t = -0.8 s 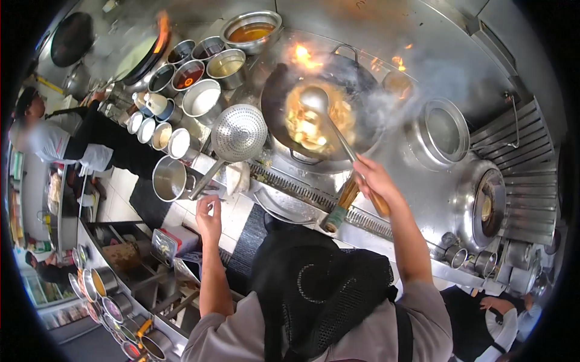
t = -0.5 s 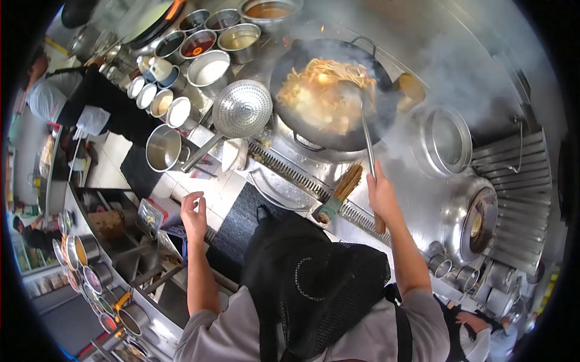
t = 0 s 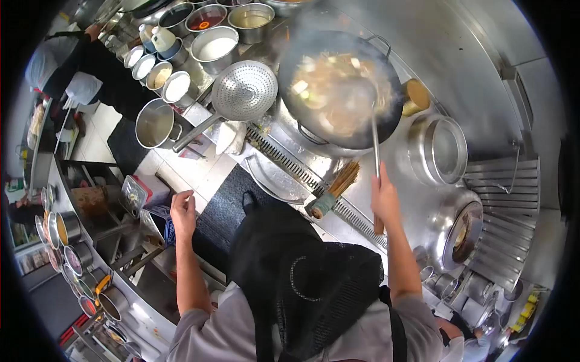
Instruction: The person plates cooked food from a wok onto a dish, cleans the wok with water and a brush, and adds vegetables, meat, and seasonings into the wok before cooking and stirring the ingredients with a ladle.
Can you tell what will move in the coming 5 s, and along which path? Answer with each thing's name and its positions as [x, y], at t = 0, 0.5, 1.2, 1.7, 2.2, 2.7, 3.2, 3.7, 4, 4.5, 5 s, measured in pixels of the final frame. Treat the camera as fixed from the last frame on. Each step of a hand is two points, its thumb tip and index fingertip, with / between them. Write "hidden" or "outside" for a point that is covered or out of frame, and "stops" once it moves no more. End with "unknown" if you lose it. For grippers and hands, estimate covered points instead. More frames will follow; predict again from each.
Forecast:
long steel ladle with wooden handle: [375, 145] [363, 150] [363, 122] [369, 113] [342, 117] [412, 172] [376, 131] [345, 117] [372, 154] [404, 183] [372, 124]
left hand: [192, 195]/[192, 190] [194, 204]/[193, 199] [199, 203]/[197, 198] [199, 199]/[197, 194] [200, 192]/[199, 186] [215, 186]/[215, 180] [301, 165]/[311, 147] [310, 164]/[320, 137] stops
right hand: [372, 169]/[379, 155] [366, 175]/[373, 161] [361, 153]/[367, 140] [362, 142]/[371, 128] [365, 159]/[368, 136] [440, 224]/[442, 198] [373, 166]/[380, 152] [358, 153]/[360, 137] [394, 192]/[394, 174] [419, 219]/[422, 199] [370, 151]/[376, 140]

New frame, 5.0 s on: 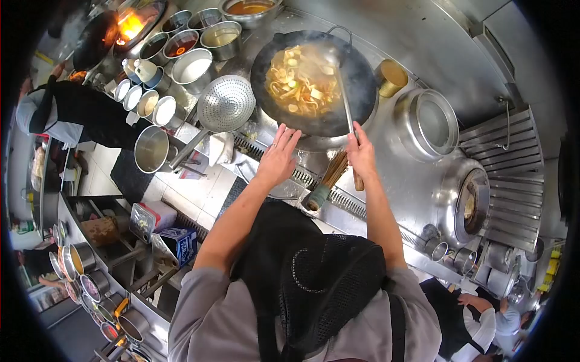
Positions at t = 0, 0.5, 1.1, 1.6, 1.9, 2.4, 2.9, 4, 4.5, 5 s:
long steel ladle with wooden handle: [347, 109] [354, 129] [355, 107] [336, 126] [379, 132] [357, 133] [356, 122] [351, 134] [349, 135] [317, 123]
right hand: [350, 134]/[355, 123] [356, 162]/[359, 151] [354, 130]/[361, 117] [365, 156]/[359, 139] [413, 169]/[409, 151] [377, 166]/[377, 150] [350, 146]/[359, 133] [380, 171]/[378, 154] [366, 176]/[367, 157] [336, 163]/[339, 147]

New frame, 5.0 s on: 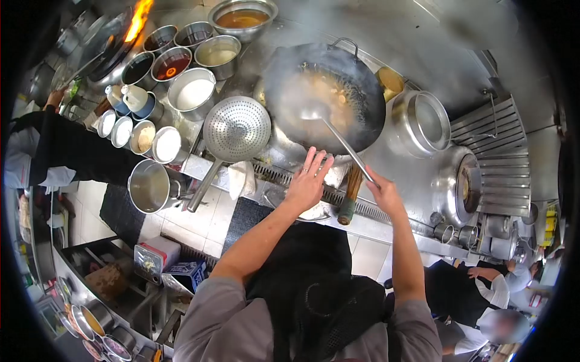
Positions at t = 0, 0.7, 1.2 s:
long steel ladle with wooden handle: [343, 143] [211, 197] [97, 331]
left hand: [318, 182]/[331, 156] [239, 265]/[230, 254] [197, 325]/[191, 321]
right hand: [368, 180]/[368, 164] [261, 222]/[250, 211] [106, 332]/[98, 322]

